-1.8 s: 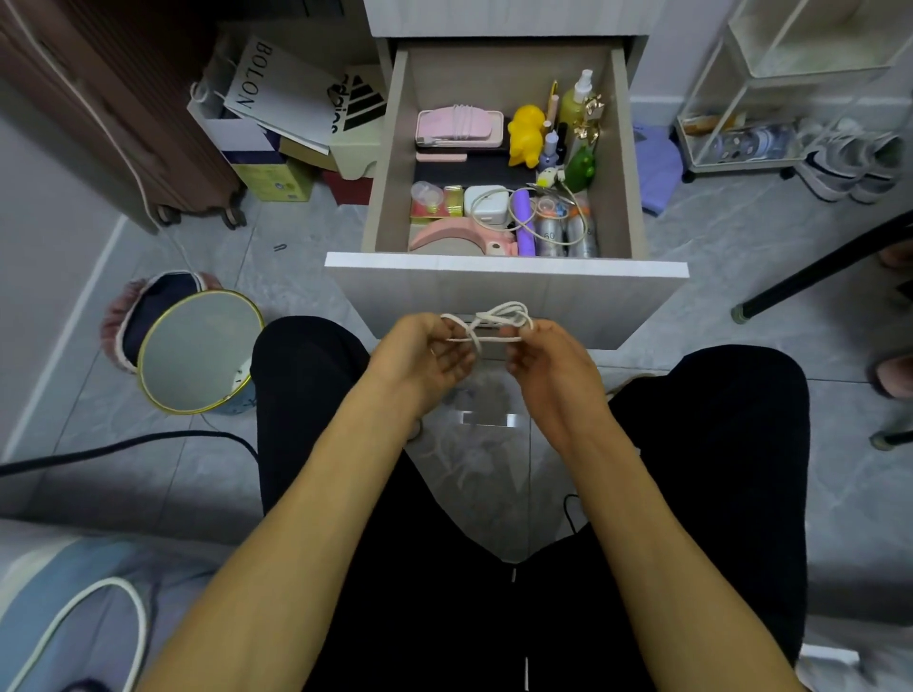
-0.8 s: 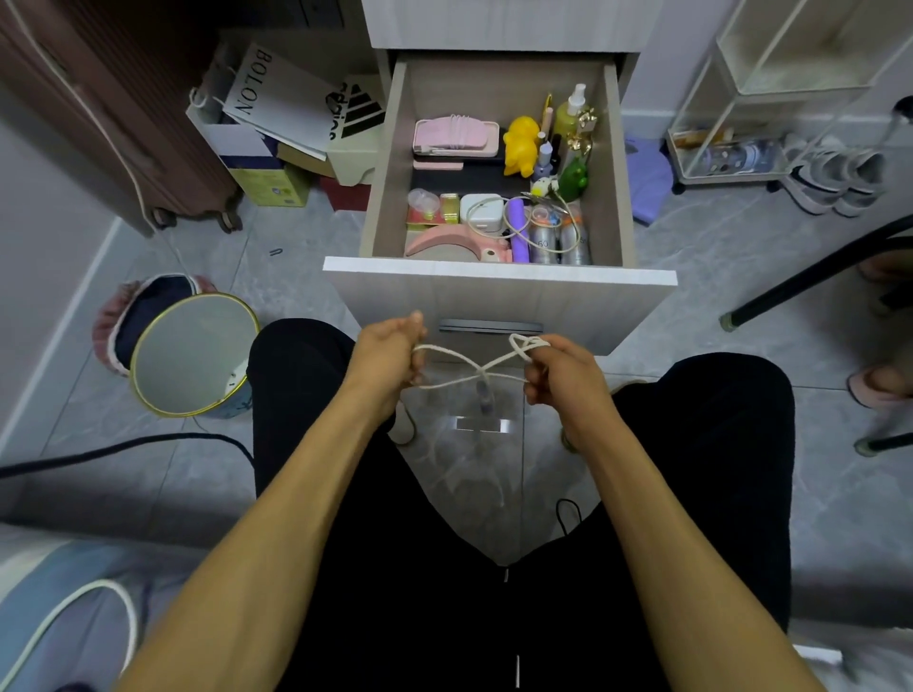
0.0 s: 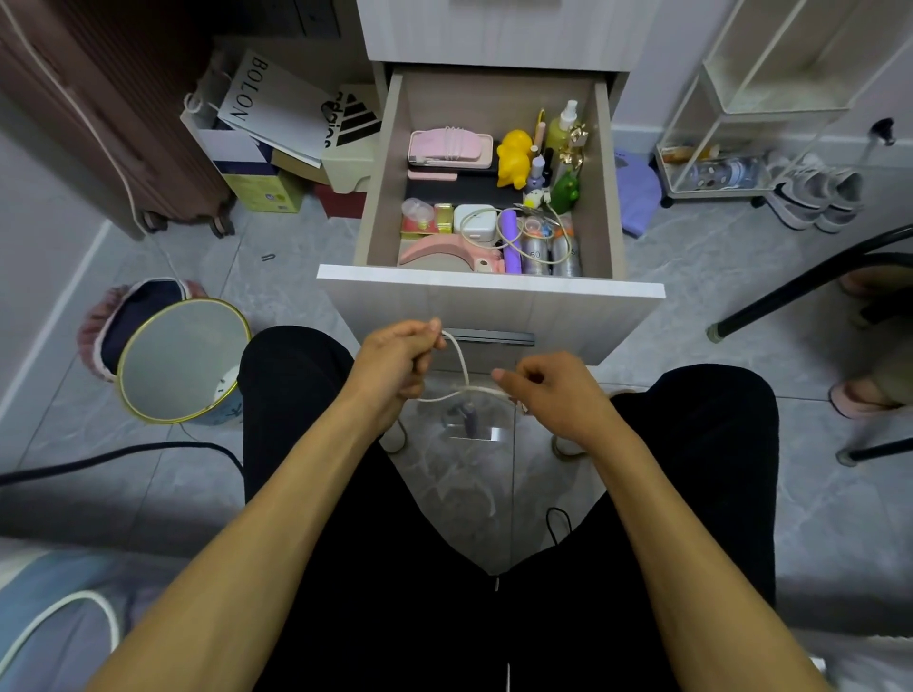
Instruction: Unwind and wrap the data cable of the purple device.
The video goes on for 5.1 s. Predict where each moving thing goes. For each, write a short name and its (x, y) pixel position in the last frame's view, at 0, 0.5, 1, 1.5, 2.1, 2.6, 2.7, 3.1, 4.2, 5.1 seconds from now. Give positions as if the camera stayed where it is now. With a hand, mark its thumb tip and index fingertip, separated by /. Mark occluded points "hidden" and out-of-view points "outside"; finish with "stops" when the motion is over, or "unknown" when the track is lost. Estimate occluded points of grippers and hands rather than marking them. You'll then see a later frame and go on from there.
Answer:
purple hair straightener: (462, 419) (467, 442) (468, 425) (458, 423) (473, 415) (474, 422) (479, 415) (440, 402) (454, 410) (480, 433)
white power cable: (465, 385) (464, 390) (493, 369) (485, 376) (490, 373) (493, 365) (495, 372) (499, 369) (447, 350) (475, 360)
left hand: (437, 321)/(443, 346) (427, 337)/(434, 362) (457, 357)/(450, 371) (449, 325)/(453, 346) (433, 334)/(435, 355) (426, 336)/(431, 360) (422, 342)/(429, 363) (452, 320)/(450, 344) (420, 314)/(428, 339) (467, 345)/(460, 371)
right hand: (494, 367)/(526, 402) (507, 351)/(503, 380) (537, 335)/(542, 353) (479, 396)/(500, 372) (551, 322)/(568, 369) (569, 316)/(571, 365) (575, 313)/(570, 362) (563, 321)/(544, 337) (450, 373)/(451, 379) (485, 349)/(493, 383)

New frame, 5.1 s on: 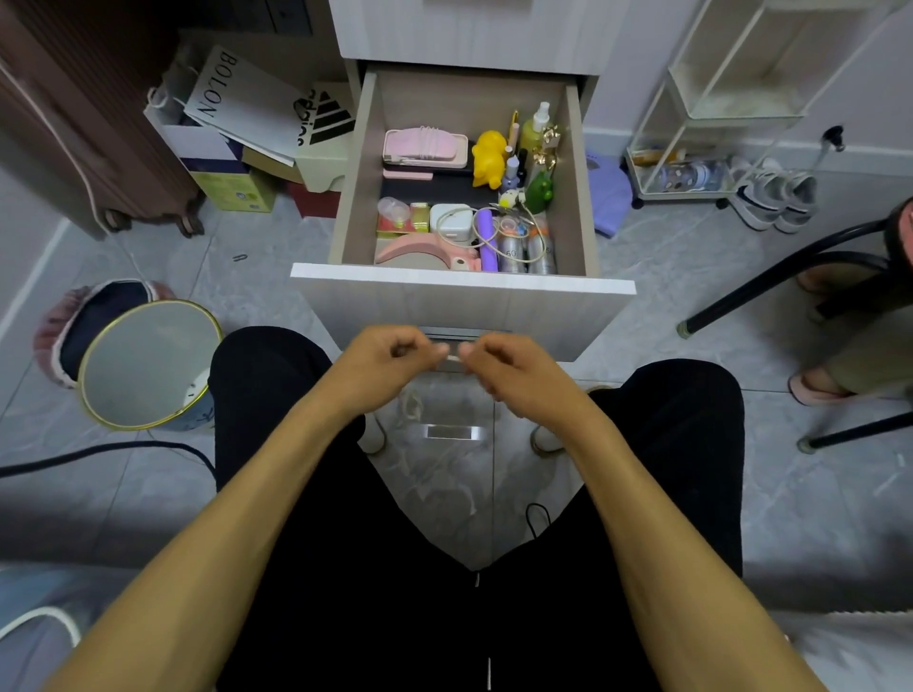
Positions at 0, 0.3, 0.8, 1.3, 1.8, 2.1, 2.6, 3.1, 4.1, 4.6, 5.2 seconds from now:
purple hair straightener: (459, 429) (467, 437) (465, 447) (470, 448) (476, 449) (463, 450) (457, 449) (457, 451) (464, 436) (472, 436) (473, 441)
white power cable: (452, 357) (447, 355) (456, 348) (457, 351) (459, 356) (444, 365) (445, 364) (452, 340) (463, 349) (456, 344) (443, 375)
left hand: (445, 343)/(437, 369) (418, 359)/(421, 374) (440, 352)/(443, 355) (457, 358)/(457, 342) (443, 353)/(446, 337) (438, 352)/(442, 337) (433, 356)/(436, 346) (422, 334)/(416, 349) (445, 331)/(436, 343) (420, 321)/(417, 342) (407, 334)/(413, 349)
right hand: (462, 346)/(471, 379) (482, 339)/(483, 371) (491, 341)/(495, 374) (475, 345)/(473, 357) (467, 361)/(461, 343) (464, 367)/(463, 370) (458, 371)/(457, 369) (509, 317)/(511, 348) (485, 344)/(481, 338) (520, 321)/(514, 329) (520, 309)/(508, 337)

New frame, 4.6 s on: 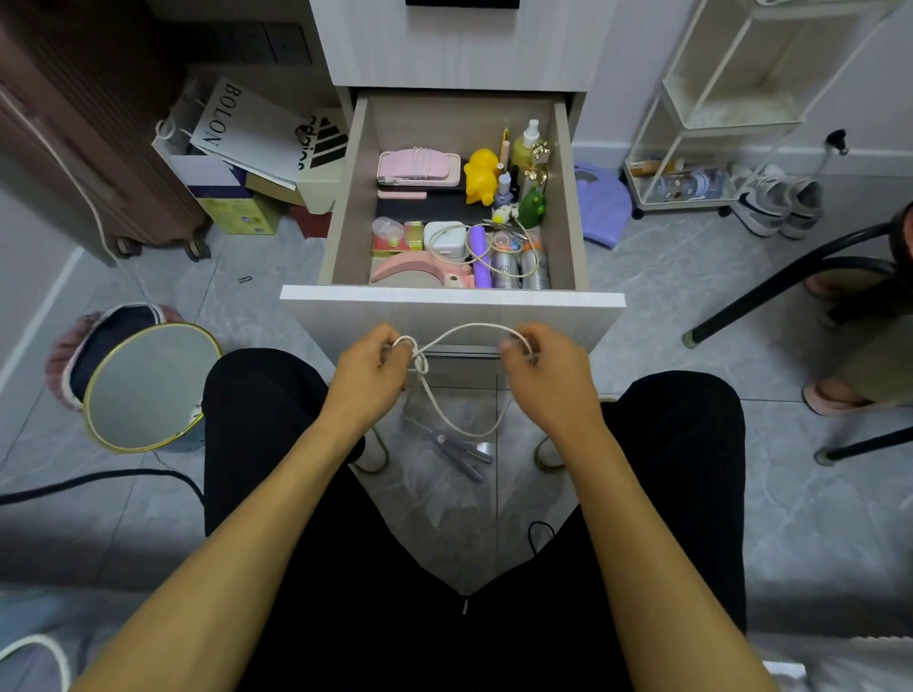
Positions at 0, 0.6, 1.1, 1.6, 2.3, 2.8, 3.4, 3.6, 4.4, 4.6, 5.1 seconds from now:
purple hair straightener: (459, 455) (461, 461) (461, 459) (456, 469) (422, 469) (429, 463) (436, 461) (416, 461) (450, 460) (449, 456) (429, 459)
white power cable: (442, 362) (430, 393) (411, 362) (406, 351) (420, 366) (432, 383) (431, 365) (449, 358) (456, 370) (449, 356) (446, 360)
left hand: (407, 339)/(404, 361) (395, 353)/(399, 368) (397, 344)/(401, 371) (386, 341)/(385, 374) (413, 364)/(425, 362) (434, 366)/(421, 385) (417, 343)/(417, 356) (428, 343)/(425, 360) (439, 346)/(427, 361) (415, 341)/(411, 358) (427, 340)/(413, 358)
right hand: (505, 338)/(501, 346) (505, 326)/(494, 354) (411, 397)/(410, 364) (429, 370)/(421, 370) (439, 370)/(428, 367) (446, 368)/(436, 380) (450, 372)/(453, 373) (481, 342)/(488, 370) (482, 360)/(491, 394) (535, 331)/(532, 352) (466, 354)/(483, 380)

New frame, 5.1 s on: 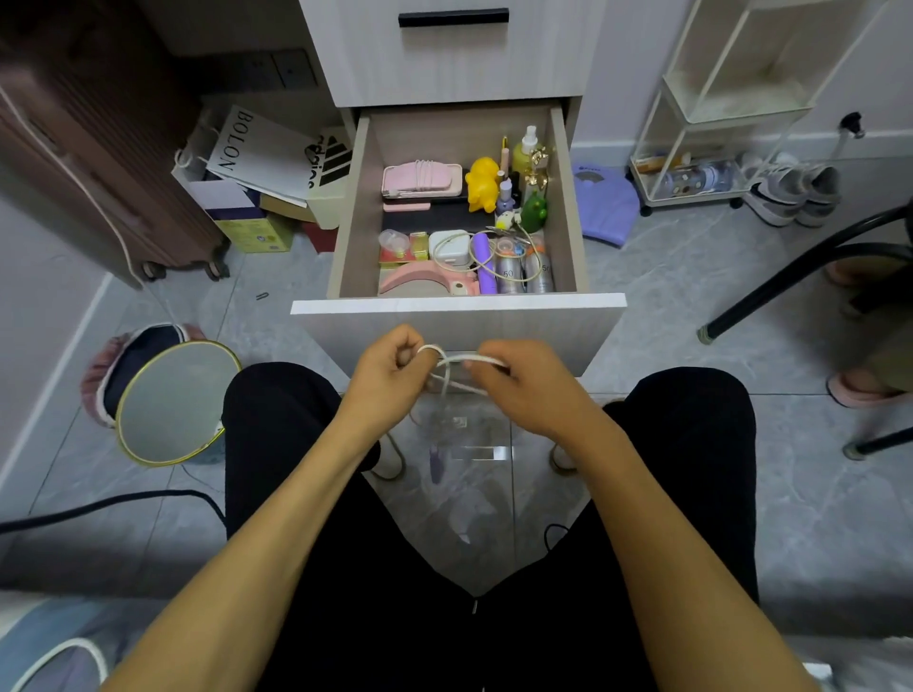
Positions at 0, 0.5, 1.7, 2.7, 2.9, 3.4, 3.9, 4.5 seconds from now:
purple hair straightener: (437, 462) (459, 456) (446, 453) (438, 459) (443, 450) (416, 468) (396, 477) (453, 470)
white power cable: (449, 365) (449, 362) (439, 371) (430, 394) (433, 377) (400, 388) (396, 389) (428, 369)
left hand: (431, 347)/(418, 365) (443, 346)/(430, 361) (396, 346)/(387, 367) (428, 326)/(413, 355) (430, 321)/(421, 350) (403, 327)/(399, 356) (403, 331)/(401, 361) (419, 353)/(419, 373)
right hand: (468, 359)/(486, 383) (455, 347)/(475, 373) (532, 325)/(526, 355) (499, 359)/(500, 356) (474, 373)/(478, 347) (412, 390)/(408, 383) (407, 393)/(401, 389) (441, 367)/(441, 382)

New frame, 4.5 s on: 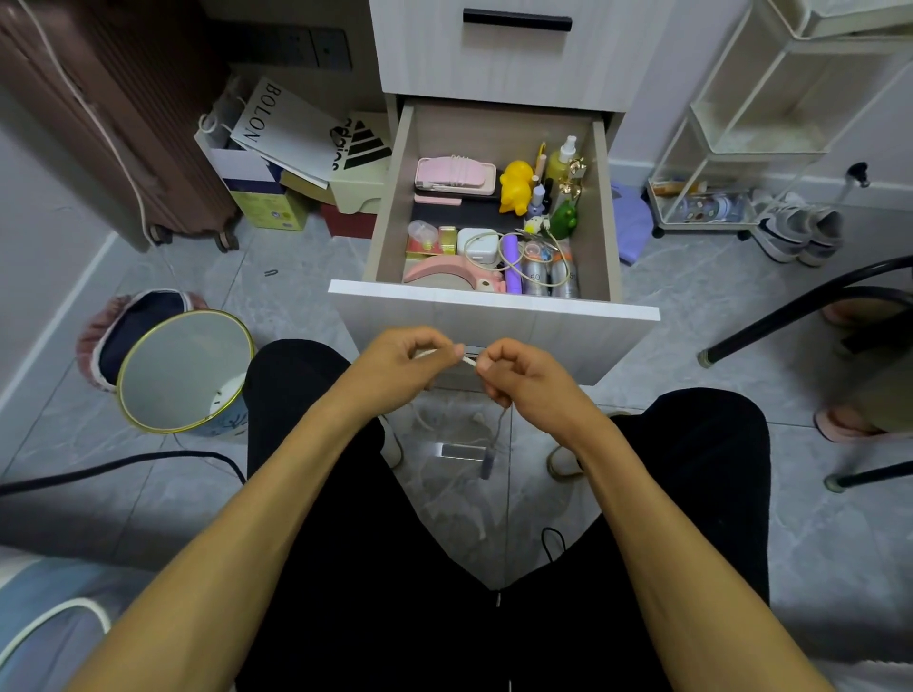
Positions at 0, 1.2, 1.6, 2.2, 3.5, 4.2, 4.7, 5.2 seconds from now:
purple hair straightener: (486, 462) (532, 432) (512, 391) (484, 360) (472, 355) (462, 347) (465, 362) (469, 375)
white power cable: (469, 361) (488, 368) (500, 376) (563, 386) (542, 341) (506, 344) (512, 358) (502, 376)
left hand: (463, 344)/(461, 364) (487, 353)/(484, 375) (479, 374)/(486, 396) (469, 368)/(455, 366) (435, 349)/(432, 356) (436, 346)/(428, 351) (462, 367)/(444, 372) (449, 367)/(442, 370)
right hand: (480, 361)/(480, 375) (493, 372)/(506, 392) (528, 374)/(514, 397) (548, 344)/(534, 338) (529, 335)/(545, 358) (507, 353)/(514, 373) (516, 358)/(510, 368) (500, 352)/(517, 372)

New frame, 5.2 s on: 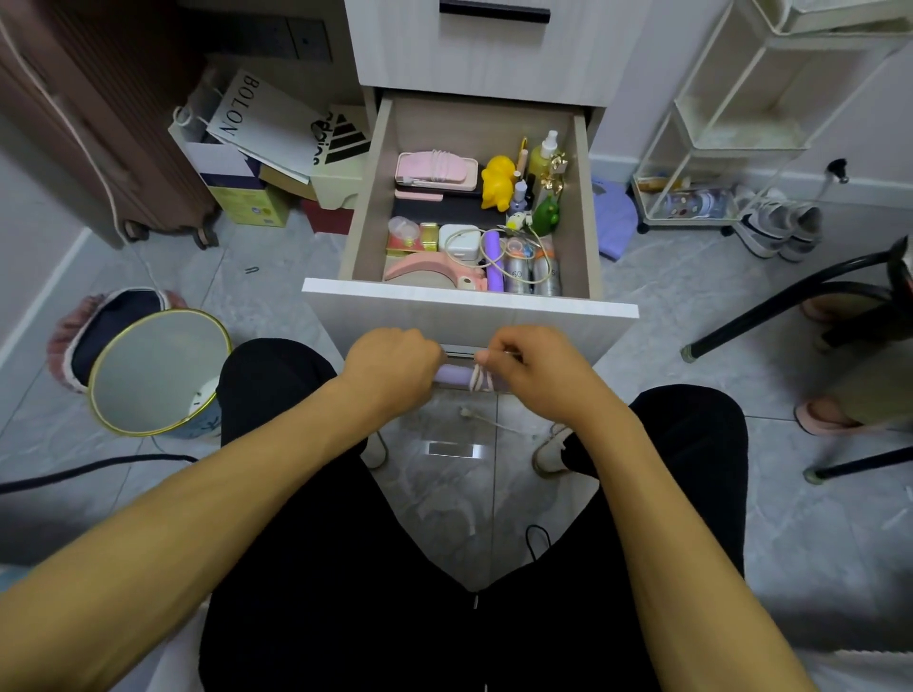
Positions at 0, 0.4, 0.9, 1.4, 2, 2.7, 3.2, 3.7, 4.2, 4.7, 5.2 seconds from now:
purple hair straightener: (448, 374) (435, 370) (438, 373) (428, 354) (445, 393) (446, 349) (439, 344) (457, 388) (465, 404) (466, 393) (443, 394)
white power cable: (479, 375) (473, 364) (461, 374) (457, 341) (473, 392) (474, 327) (473, 332) (486, 395) (495, 411) (500, 395) (468, 392)
left hand: (427, 366)/(420, 370) (441, 374)/(416, 387) (419, 363)/(404, 367) (439, 369)/(415, 382) (426, 386)/(414, 388) (449, 354)/(456, 370) (445, 358)/(443, 335) (444, 391)/(462, 374) (455, 423)/(478, 387) (463, 415)/(472, 367) (448, 396)/(453, 370)
right hand: (477, 351)/(494, 371) (474, 362)/(471, 384) (468, 357)/(482, 380) (457, 369)/(456, 397) (451, 363)/(470, 373) (473, 351)/(472, 390) (473, 362)/(484, 389) (475, 340)/(502, 360) (473, 373)/(486, 404) (481, 399)/(486, 403) (470, 366)/(486, 395)

